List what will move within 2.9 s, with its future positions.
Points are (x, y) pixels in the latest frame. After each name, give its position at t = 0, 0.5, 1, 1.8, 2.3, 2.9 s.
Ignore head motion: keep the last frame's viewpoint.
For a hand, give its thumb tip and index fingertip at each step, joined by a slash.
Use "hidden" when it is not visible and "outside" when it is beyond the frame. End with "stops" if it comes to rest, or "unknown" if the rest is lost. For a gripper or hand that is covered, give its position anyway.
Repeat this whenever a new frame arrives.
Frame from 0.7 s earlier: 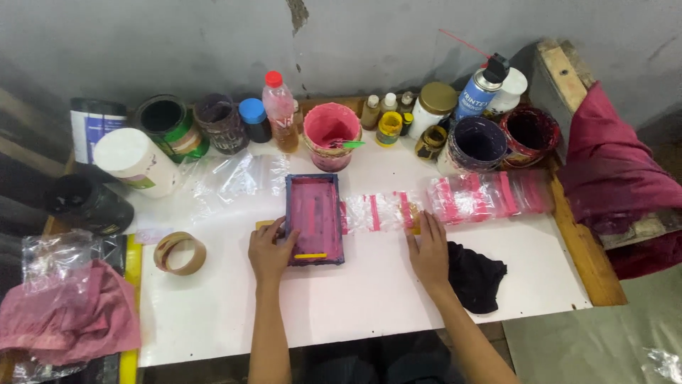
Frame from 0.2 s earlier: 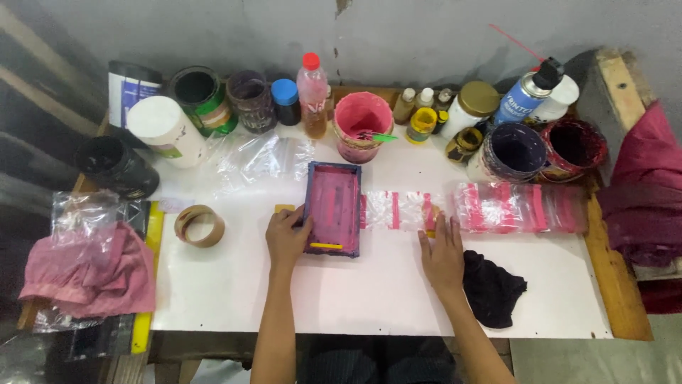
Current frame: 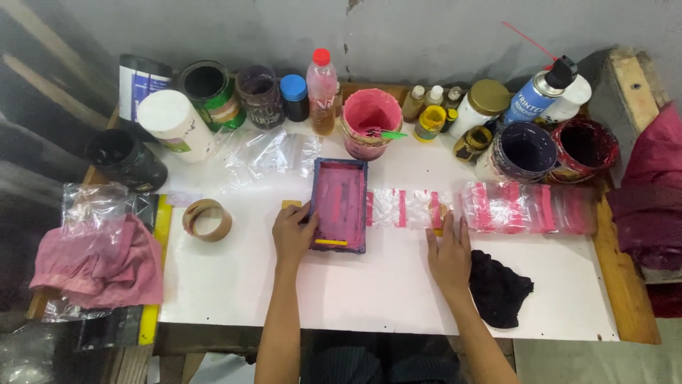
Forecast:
small pink screen-printing frame with blue edges and yellow squeegee: (339, 205) (337, 202) (335, 201) (296, 215) (225, 224) (191, 214)
left hand: (317, 215)/(310, 205) (314, 213)/(308, 205) (311, 212)/(306, 203) (269, 232)/(263, 221) (201, 249)/(190, 243) (175, 238)/(159, 235)
right hand: (430, 232)/(451, 215) (430, 232)/(452, 215) (430, 232)/(450, 216) (428, 239)/(437, 222) (273, 275)/(271, 245) (231, 242)/(236, 220)

